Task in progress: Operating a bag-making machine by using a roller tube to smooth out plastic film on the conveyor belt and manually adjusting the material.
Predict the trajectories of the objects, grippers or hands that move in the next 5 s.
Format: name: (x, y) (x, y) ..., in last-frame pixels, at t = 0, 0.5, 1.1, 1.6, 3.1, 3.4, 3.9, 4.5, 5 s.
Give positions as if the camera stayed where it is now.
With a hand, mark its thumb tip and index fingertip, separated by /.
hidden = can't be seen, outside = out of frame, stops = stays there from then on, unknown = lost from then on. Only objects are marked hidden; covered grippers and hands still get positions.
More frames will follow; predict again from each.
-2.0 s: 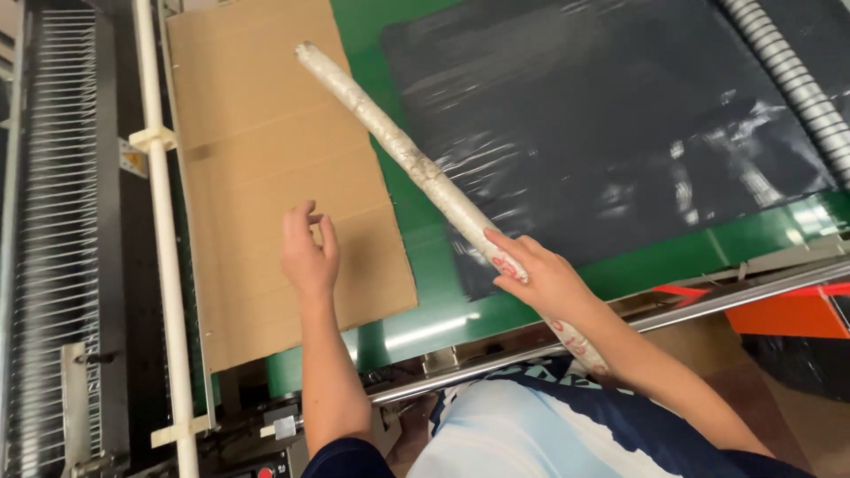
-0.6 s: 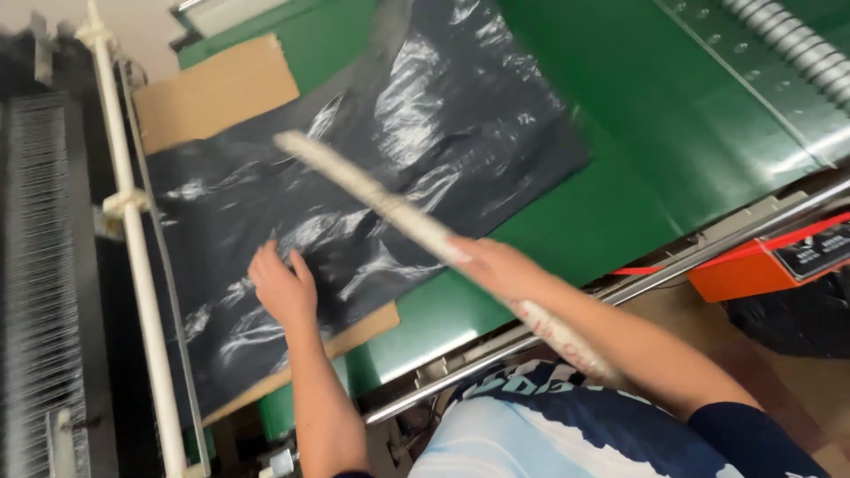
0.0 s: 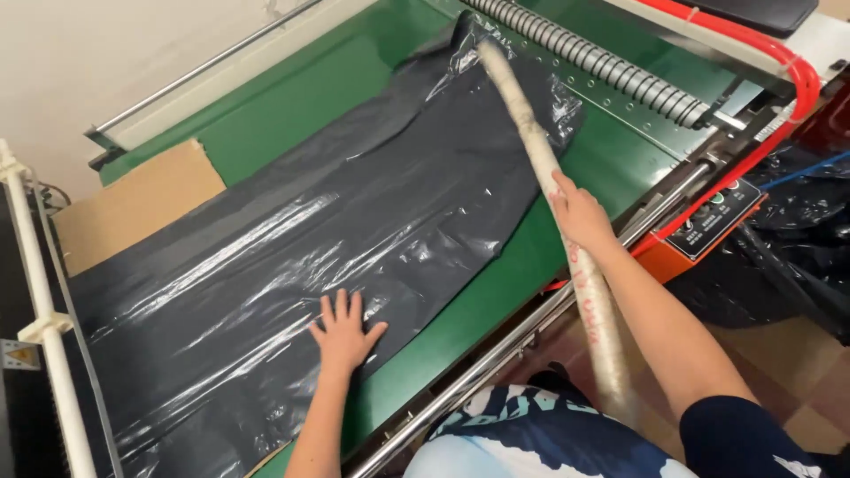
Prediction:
white wrapped roller tube: (558, 199) (472, 235) (333, 324) (320, 342) (498, 250) (349, 347) (571, 210) (523, 224) (412, 265)
black plastic bag stack: (325, 252) (338, 286) (338, 286) (338, 286) (351, 283) (351, 280) (357, 254) (365, 258) (367, 271)
left hand: (382, 326)/(357, 296) (363, 298)/(346, 273) (274, 305)/(247, 297) (232, 315)/(231, 322) (373, 308)/(367, 299) (151, 346)/(135, 346) (322, 317)/(289, 299) (353, 323)/(320, 299) (258, 301)/(225, 288)
right hand: (555, 197)/(553, 175) (480, 255)/(463, 215) (398, 357)/(363, 332) (380, 371)/(345, 343) (497, 260)/(481, 220) (381, 367)/(352, 340) (558, 198)/(553, 182) (513, 224)/(507, 207) (412, 276)/(405, 254)

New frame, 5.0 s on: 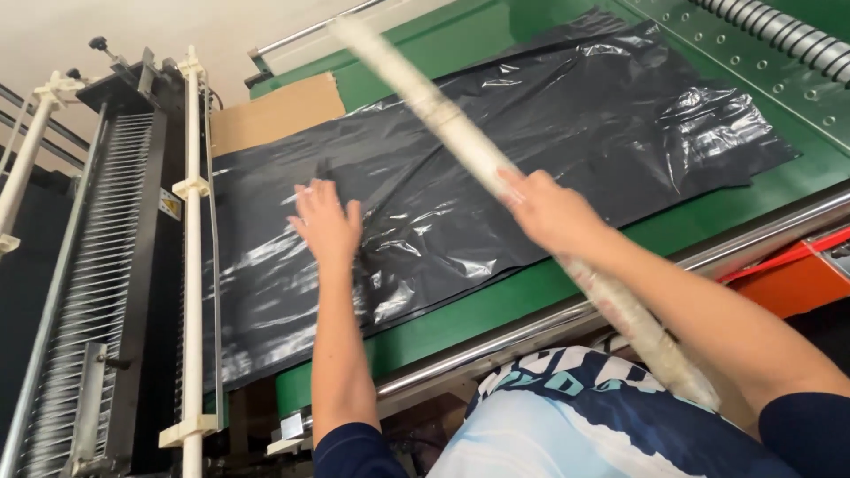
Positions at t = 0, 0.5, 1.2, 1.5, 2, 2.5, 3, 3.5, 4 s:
white wrapped roller tube: (511, 190) (614, 196) (618, 160) (464, 227) (530, 217) (697, 197) (696, 178) (452, 234) (779, 153)
black plastic bag stack: (465, 186) (463, 187) (473, 179) (490, 174) (490, 174) (476, 183) (471, 178) (485, 142) (461, 161)
left hand: (355, 205)/(331, 185) (370, 237)/(346, 220) (388, 223)/(363, 199) (383, 196)/(362, 172) (375, 202)/(358, 182) (454, 258)/(435, 227) (463, 258)/(447, 229) (290, 195)/(280, 191) (461, 197)/(435, 182)
right hand: (510, 198)/(506, 181) (599, 184)/(600, 169) (605, 153)/(608, 126) (495, 256)/(467, 224) (534, 235)/(516, 209) (679, 181)/(682, 149) (683, 160)/(691, 137) (481, 255)/(455, 238) (777, 156)/(779, 131)

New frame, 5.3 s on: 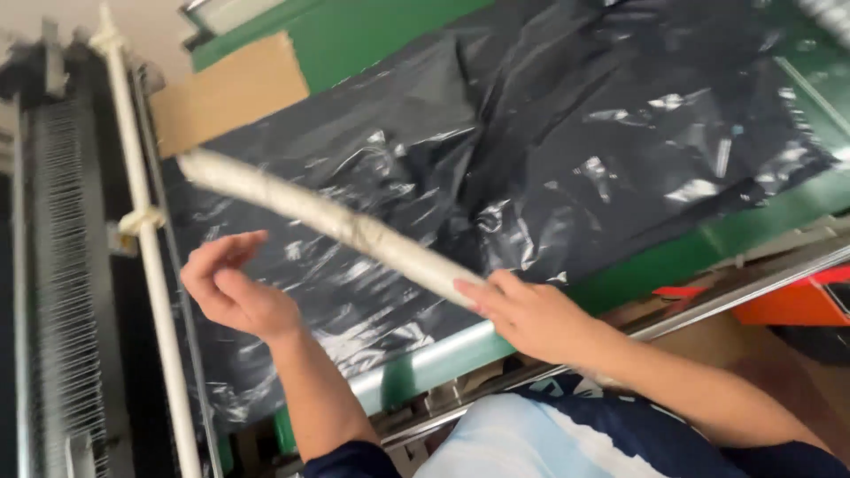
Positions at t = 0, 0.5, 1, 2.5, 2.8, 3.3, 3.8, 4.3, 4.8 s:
white wrapped roller tube: (445, 279) (785, 206) (753, 230) (716, 223) (586, 219) (417, 314) (692, 219) (701, 167) (583, 215)
black plastic bag stack: (485, 186) (635, 121) (613, 124) (456, 197) (449, 216) (449, 216) (451, 202) (466, 167) (445, 201)
right hand: (495, 304)/(468, 277) (767, 239)/(753, 182) (722, 236)/(737, 200) (708, 218)/(714, 187) (595, 242)/(590, 199) (471, 343)/(438, 312) (675, 233)/(678, 203) (686, 165)/(683, 127) (598, 247)/(589, 210)

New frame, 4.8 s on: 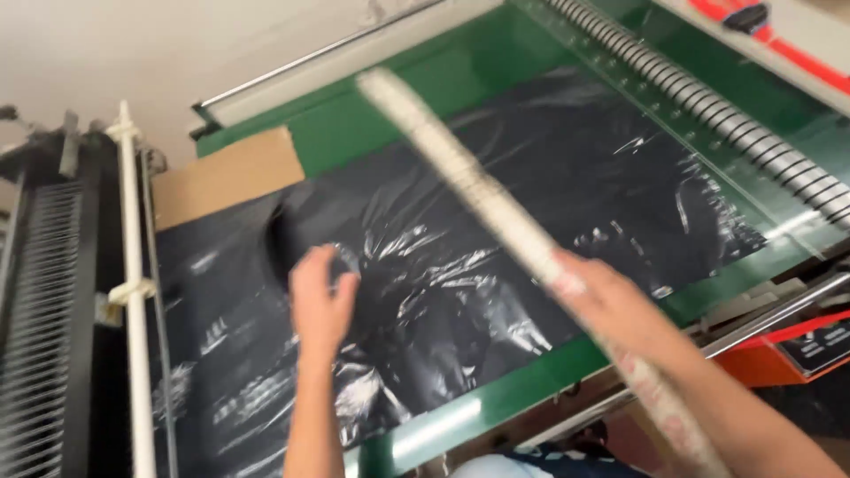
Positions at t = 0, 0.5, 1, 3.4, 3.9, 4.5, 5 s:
white wrapped roller tube: (551, 268) (554, 290) (642, 260) (528, 280) (565, 287) (600, 293) (683, 285)
black plastic bag stack: (432, 259) (437, 274) (431, 270) outside stops
black plastic bag stack: hidden hidden hidden hidden hidden (393, 278) (413, 280)
left hand: (351, 278)/(332, 253) (343, 311)/(316, 296) (455, 335)/(426, 295) unknown
right hand: (566, 295)/(556, 265) (549, 286)/(543, 274) (641, 245)/(634, 222) (569, 368)/(559, 324) (489, 394)/(473, 365) (596, 289)/(595, 262) (679, 259)/(671, 236)

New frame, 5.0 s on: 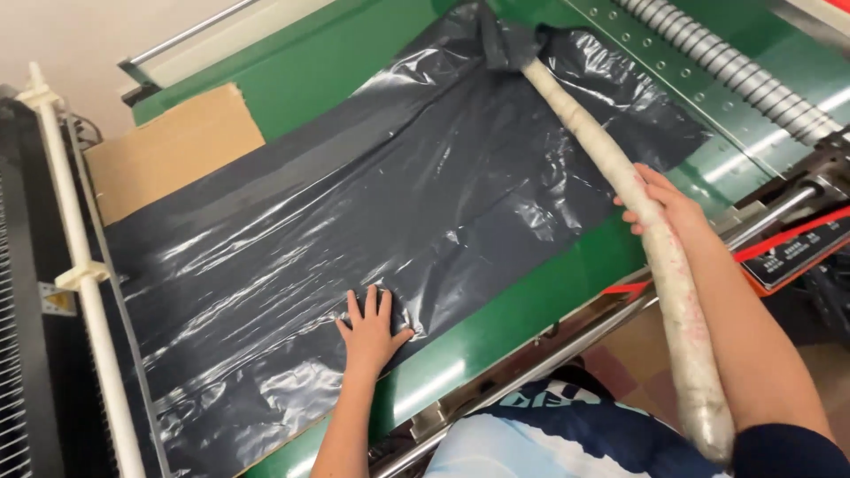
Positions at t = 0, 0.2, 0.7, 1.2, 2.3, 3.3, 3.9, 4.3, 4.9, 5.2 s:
white wrapped roller tube: (647, 212) (640, 218) (674, 224) (620, 220) (672, 201) (394, 312) (672, 200) (563, 192) (360, 339) (598, 240)
black plastic bag stack: (385, 232) (382, 234) (387, 237) (393, 239) (414, 219) (429, 213) (434, 213) (400, 227) (412, 217) (434, 218)
right hand: (643, 187)/(634, 166) (639, 185)/(633, 167) (665, 192)/(667, 163) (620, 219)/(617, 185) (673, 204)/(674, 174) (441, 325)/(410, 302) (677, 200)/(673, 171) (579, 216)/(570, 179) (418, 350)/(382, 329) (584, 223)/(573, 192)

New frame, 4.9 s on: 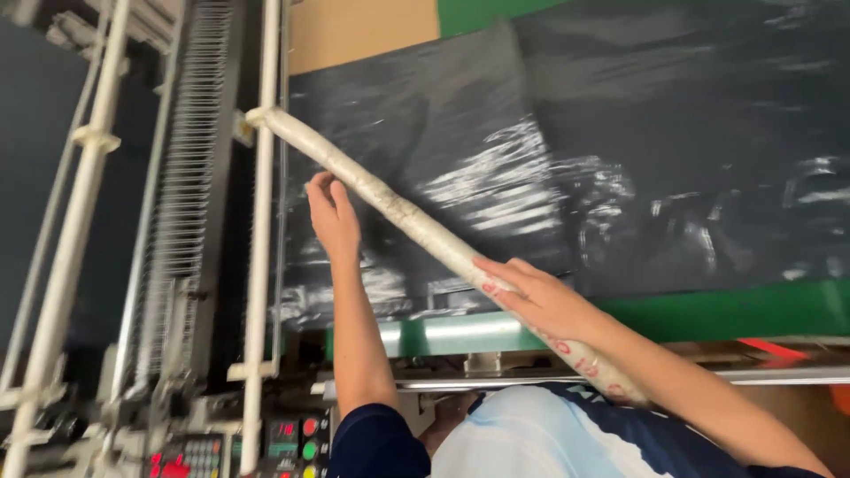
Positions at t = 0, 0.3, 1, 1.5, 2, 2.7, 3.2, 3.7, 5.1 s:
white wrapped roller tube: (458, 259) (767, 274) (828, 228) (438, 283) (756, 263) (777, 249) (439, 263) (730, 278) (517, 255)
black plastic bag stack: (558, 166) (582, 175) (575, 172) (562, 182) (564, 184) (588, 152) (623, 170) (560, 175) (576, 188)
left hand: (335, 182)/(325, 174) (424, 163)/(400, 150) (453, 163)/(429, 146) (311, 194)/(302, 181) (430, 172)/(408, 158) (463, 172)/(440, 151) (336, 183)/(321, 177) (427, 184)/(403, 166) (360, 183)/(346, 171)
right hand: (506, 293)/(481, 260) (759, 249)/(766, 209) (831, 234)/(844, 192) (513, 328)/(481, 293) (750, 250)/(756, 222) (763, 256)/(775, 214) (512, 320)/(487, 285) (717, 254)/(721, 263) (555, 295)/(537, 256)

